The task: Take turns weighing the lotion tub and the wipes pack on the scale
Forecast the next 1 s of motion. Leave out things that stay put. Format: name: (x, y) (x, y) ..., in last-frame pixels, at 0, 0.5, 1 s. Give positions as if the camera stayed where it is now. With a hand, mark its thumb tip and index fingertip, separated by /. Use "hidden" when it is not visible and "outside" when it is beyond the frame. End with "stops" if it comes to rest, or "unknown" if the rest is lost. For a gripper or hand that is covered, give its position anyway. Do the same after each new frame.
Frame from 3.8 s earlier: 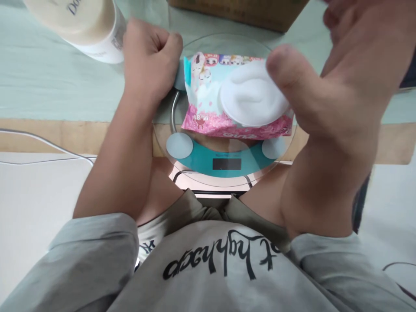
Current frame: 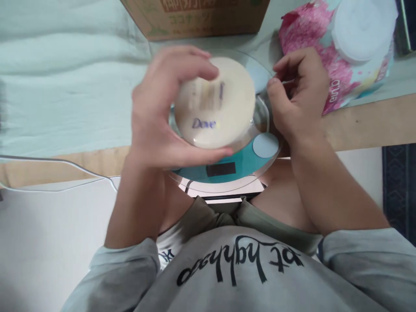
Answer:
cream Dove lotion tub: (218, 104) (227, 114) (229, 111)
left hand: (225, 143)/(208, 81) (235, 156)/(236, 89) (150, 69)/(159, 84)
right hand: (268, 83)/(267, 75) (264, 84)/(267, 80) (262, 88)/(263, 85)

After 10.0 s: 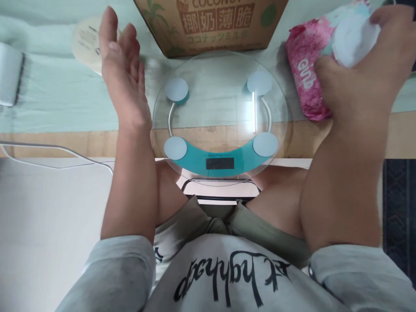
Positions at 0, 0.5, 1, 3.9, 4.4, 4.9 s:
cream Dove lotion tub: (94, 45) (94, 45) (94, 45) (94, 45) (137, 66) (178, 87)
pink and blue wipes pack: (332, 61) (285, 78) (222, 102) hidden (343, 76) (343, 76)
left hand: (121, 57)/(131, 44) (154, 73)/(161, 66) (159, 78)/(165, 75) unknown

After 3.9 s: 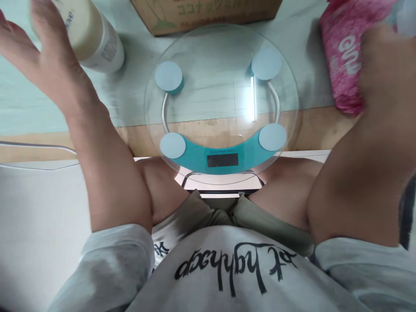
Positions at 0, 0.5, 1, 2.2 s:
cream Dove lotion tub: (84, 33) (126, 52) (169, 72) (233, 84)

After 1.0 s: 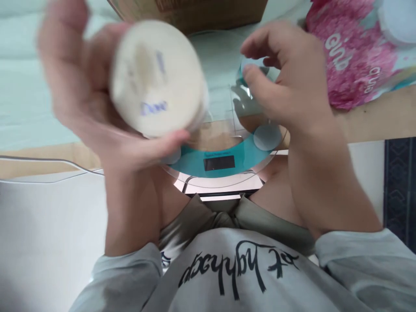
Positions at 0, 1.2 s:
cream Dove lotion tub: (159, 82) (223, 89)
left hand: (205, 143)/(151, 19) (165, 68)/(154, 106)
right hand: (243, 77)/(235, 59) (240, 84)/(237, 69)

